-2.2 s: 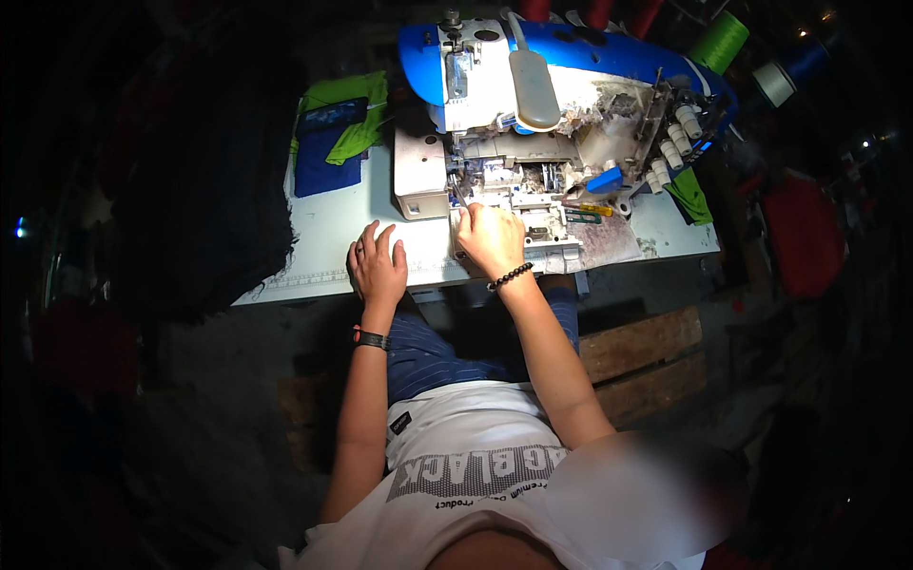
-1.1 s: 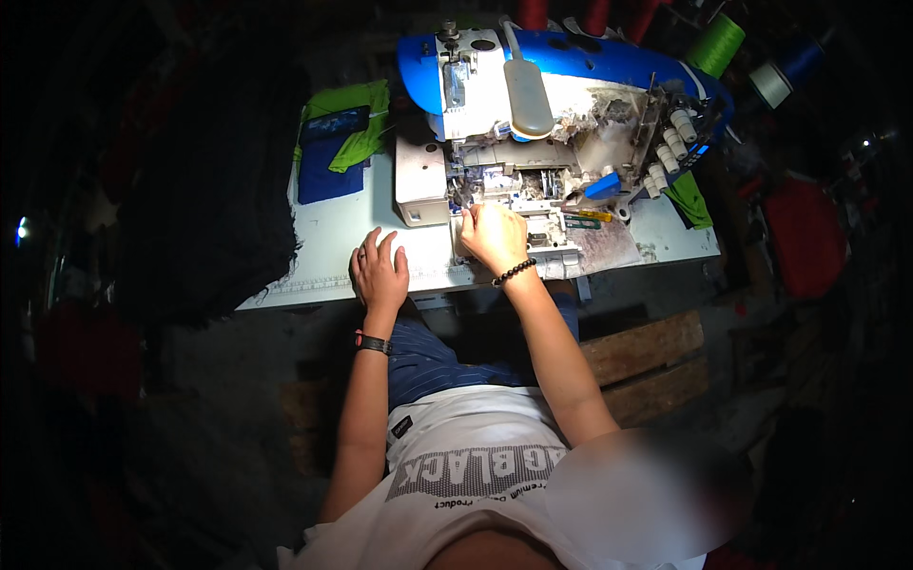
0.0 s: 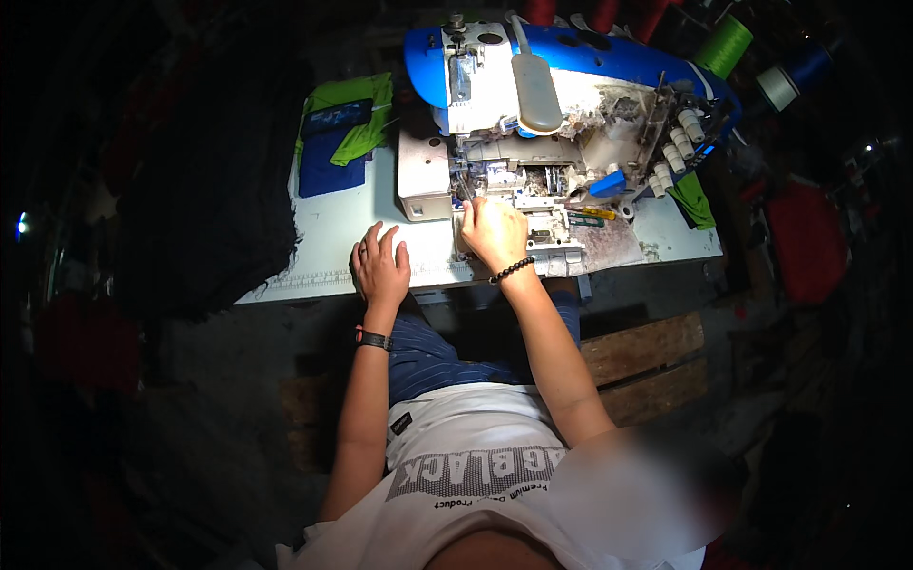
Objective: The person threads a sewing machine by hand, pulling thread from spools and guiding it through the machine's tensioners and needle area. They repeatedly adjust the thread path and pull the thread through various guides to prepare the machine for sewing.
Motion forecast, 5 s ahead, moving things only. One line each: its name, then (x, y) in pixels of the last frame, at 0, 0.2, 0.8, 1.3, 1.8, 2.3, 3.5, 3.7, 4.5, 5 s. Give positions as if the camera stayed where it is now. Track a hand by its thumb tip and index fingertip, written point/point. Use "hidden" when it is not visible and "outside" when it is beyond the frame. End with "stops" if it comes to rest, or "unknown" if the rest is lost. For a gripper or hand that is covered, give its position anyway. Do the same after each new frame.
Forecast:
metal tweezers: (465, 192) (464, 199) (476, 207) (517, 219) (495, 171) (553, 209) (490, 162) stops
white swing-out machine cover plate: (542, 148) (542, 148) (542, 148) (542, 148) (545, 149) (563, 174) (578, 154) stops
right hand: (468, 204)/(477, 215) (467, 211)/(477, 220) (483, 225)/(488, 215) (526, 236)/(525, 213) (510, 178)/(516, 139) (571, 196)/(568, 162) (503, 167)/(505, 159) (500, 166)/(499, 158) (512, 157)/(510, 153) (504, 156)/(504, 154)

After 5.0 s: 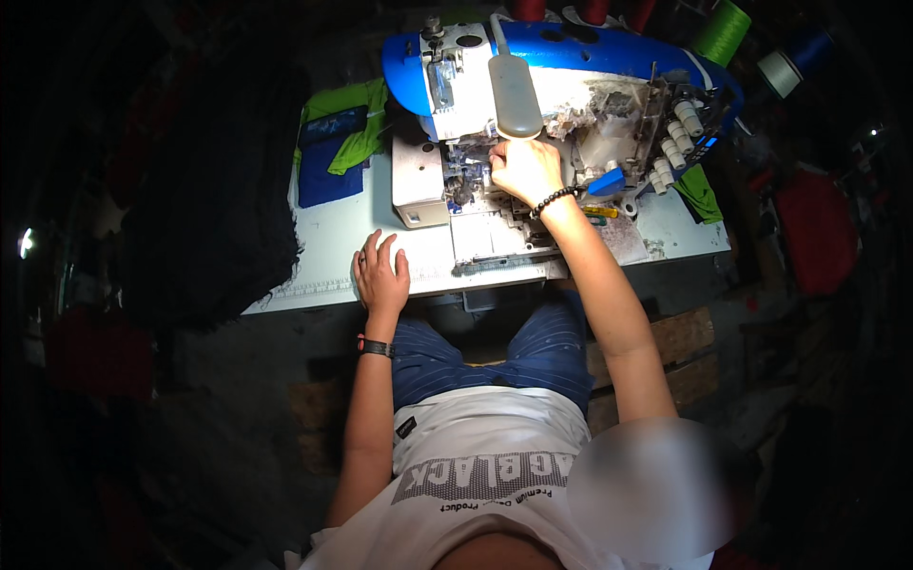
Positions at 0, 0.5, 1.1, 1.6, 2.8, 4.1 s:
metal tweezers: (485, 158) (470, 200) (498, 179) (485, 171) (503, 189) (504, 223)
right hand: (500, 158)/(500, 156) (487, 204)/(485, 196) (524, 192)/(516, 175) (512, 180)/(499, 165) (517, 184)/(513, 179) (526, 220)/(521, 215)

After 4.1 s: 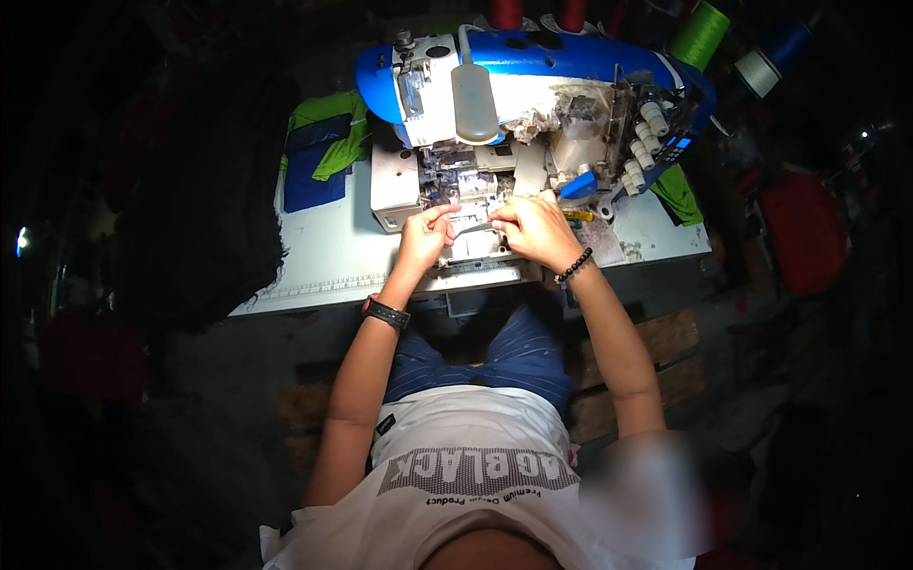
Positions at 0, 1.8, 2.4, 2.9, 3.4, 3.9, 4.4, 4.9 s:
metal tweezers: (478, 227) hidden (483, 227) (492, 327) (544, 267) (586, 216) (547, 206) (539, 227)
thin red sewing thread: (468, 215) hidden hidden hidden (414, 287) hidden hidden hidden
left hand: (447, 216)/(460, 209) (389, 298)/(408, 291) (413, 422)/(439, 416) (411, 348)/(431, 338) (393, 285)/(413, 282) (408, 290)/(423, 282) (425, 301)/(445, 295) (427, 405)/(435, 411)
right hand: (499, 223)/(495, 219) (444, 354)/(417, 338) (450, 230)/(429, 223) (461, 337)/(441, 318) (428, 304)/(417, 286) (563, 219)/(556, 197) (557, 205)/(551, 194) (548, 235)/(538, 216)

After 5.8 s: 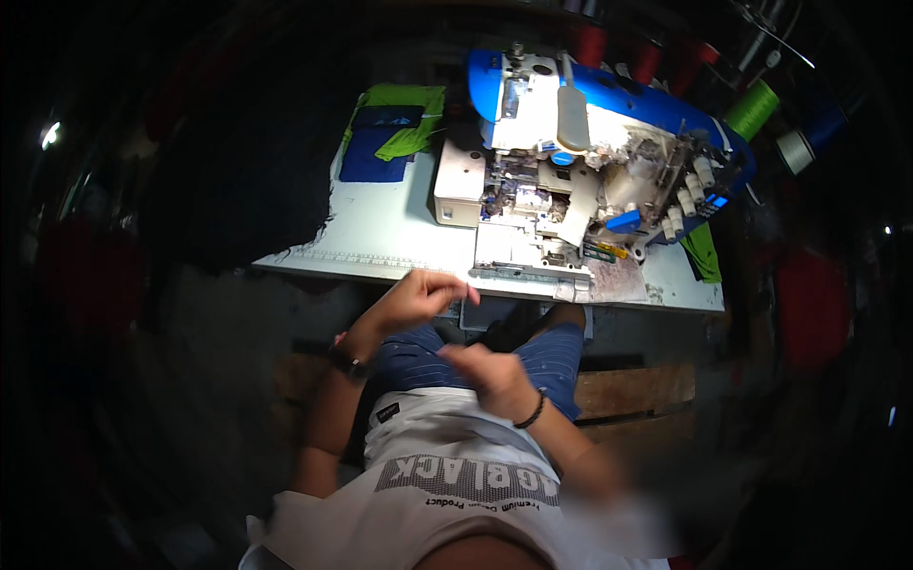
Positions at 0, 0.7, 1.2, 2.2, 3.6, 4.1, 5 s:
metal tweezers: hidden (500, 307) (544, 322) (542, 305) (529, 264) stops
thin red sewing thread: hidden hidden hidden (502, 283) (492, 252) (488, 259) (485, 256)
left hand: (460, 293)/(471, 298) (457, 325)/(463, 325) (286, 317)/(286, 311) (490, 295)/(488, 287) (486, 257)/(485, 236) (483, 273)/(480, 244) (469, 239)/(480, 247)
right hand: (469, 375)/(449, 355) (492, 273)/(477, 286) (528, 294)/(517, 304) (547, 269)/(530, 274) (499, 250)/(492, 257) (496, 254)/(486, 262) (491, 258)/(478, 257)

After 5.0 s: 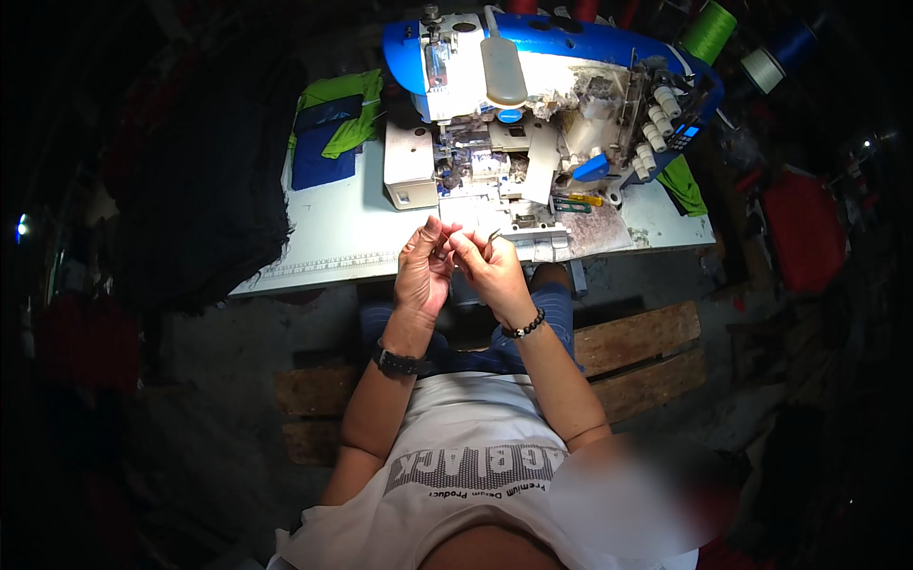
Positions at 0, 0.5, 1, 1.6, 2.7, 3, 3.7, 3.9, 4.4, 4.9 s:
metal tweezers: (491, 239) (509, 219) (460, 201) (468, 171) (469, 153) (467, 153) (463, 151) (463, 147) hidden hidden
thin red sewing thread: (449, 235) (432, 202) (443, 202) (446, 180) hidden hidden hidden hidden hidden hidden
left hand: (429, 222)/(443, 228) (419, 204)/(421, 205) (427, 199)/(432, 193) (395, 191)/(399, 189) (399, 229)/(397, 225) (398, 228)/(396, 226) (401, 229)/(398, 227) stops
right hand: (455, 237)/(442, 239) (491, 223)/(504, 195) (467, 215)/(463, 204) (480, 173)/(484, 174) (476, 159)/(481, 160) (475, 159)/(481, 158) (472, 153)/(480, 155) (471, 149)/(480, 152) (469, 158)/(474, 147) (472, 158)/(478, 145)

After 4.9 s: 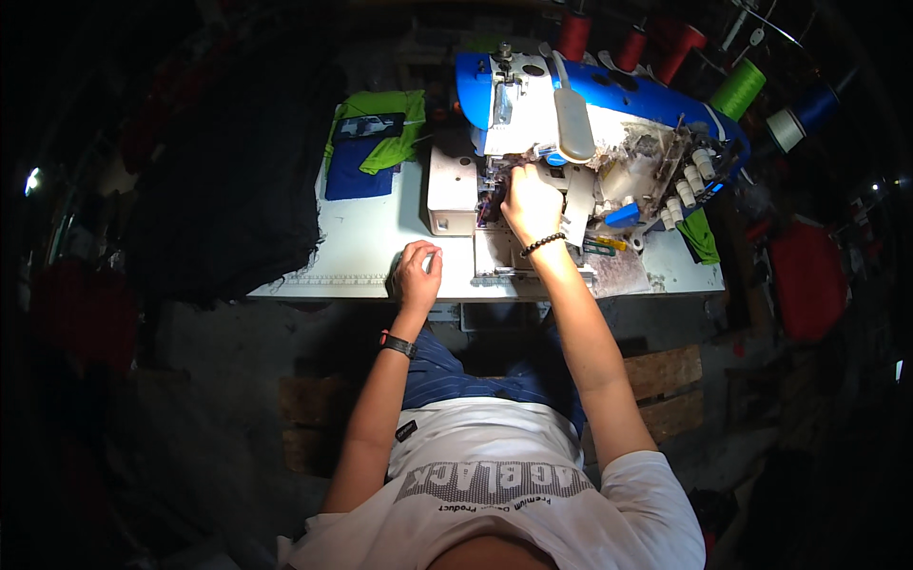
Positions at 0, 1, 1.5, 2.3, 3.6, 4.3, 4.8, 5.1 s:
metal tweezers: hidden (514, 312) (564, 248) (818, 84) (776, 31) (782, 22) (773, 19) (787, 26)
left hand: (437, 256)/(433, 252) (463, 267)/(466, 265) (388, 256)/(390, 251) stops
right hand: (510, 193)/(517, 181) (527, 317)/(533, 305) (575, 239)/(565, 224) (808, 88)/(815, 67) (767, 21)/(770, 28) (790, 30)/(789, 32) (784, 27)/(784, 27) (777, 26)/(774, 25)

